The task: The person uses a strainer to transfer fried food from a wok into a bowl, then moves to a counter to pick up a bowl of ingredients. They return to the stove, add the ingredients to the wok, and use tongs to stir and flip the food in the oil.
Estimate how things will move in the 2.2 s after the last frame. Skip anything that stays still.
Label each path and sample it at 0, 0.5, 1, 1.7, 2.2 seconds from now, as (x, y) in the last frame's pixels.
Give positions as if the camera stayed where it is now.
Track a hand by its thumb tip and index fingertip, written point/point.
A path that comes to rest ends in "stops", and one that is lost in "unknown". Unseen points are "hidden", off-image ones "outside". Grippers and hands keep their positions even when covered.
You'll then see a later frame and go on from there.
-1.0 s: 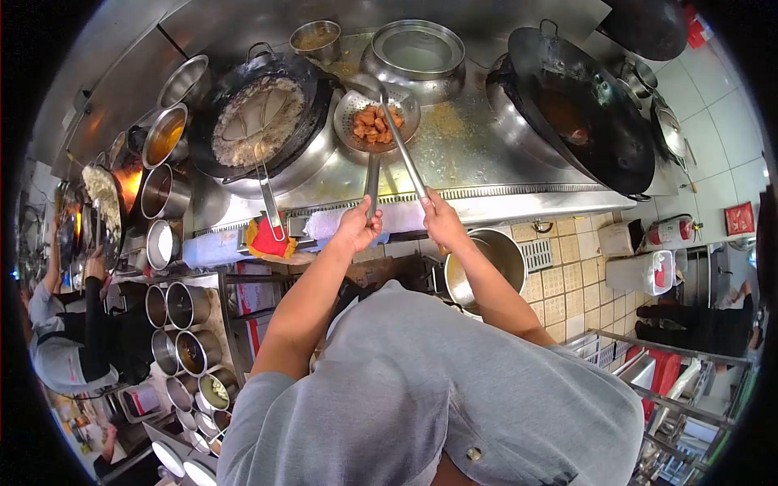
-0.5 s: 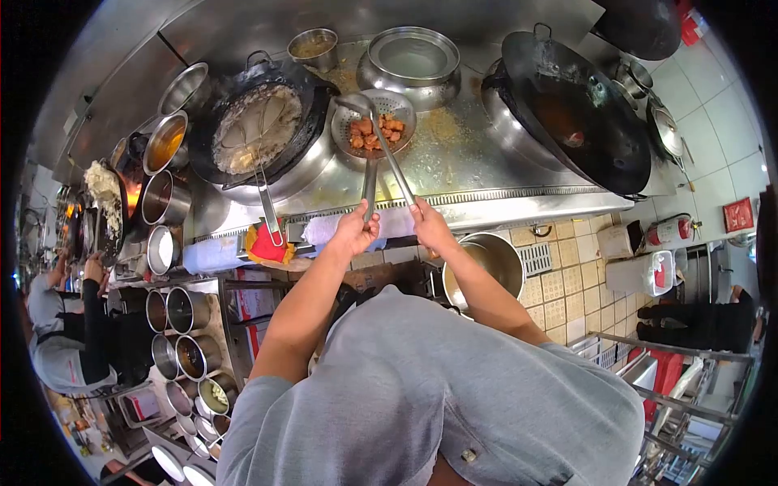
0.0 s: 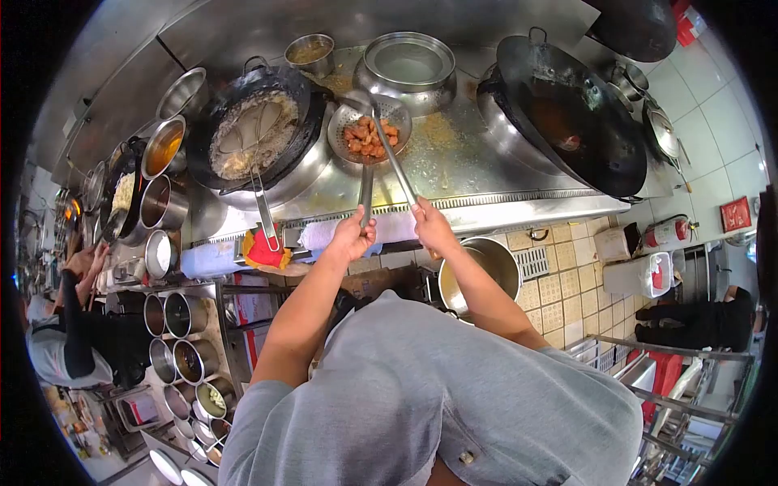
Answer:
right hand: (414, 207)/(416, 199) (414, 200)/(416, 194) (424, 207)/(424, 199) (417, 211)/(417, 201) (428, 227)/(431, 214)

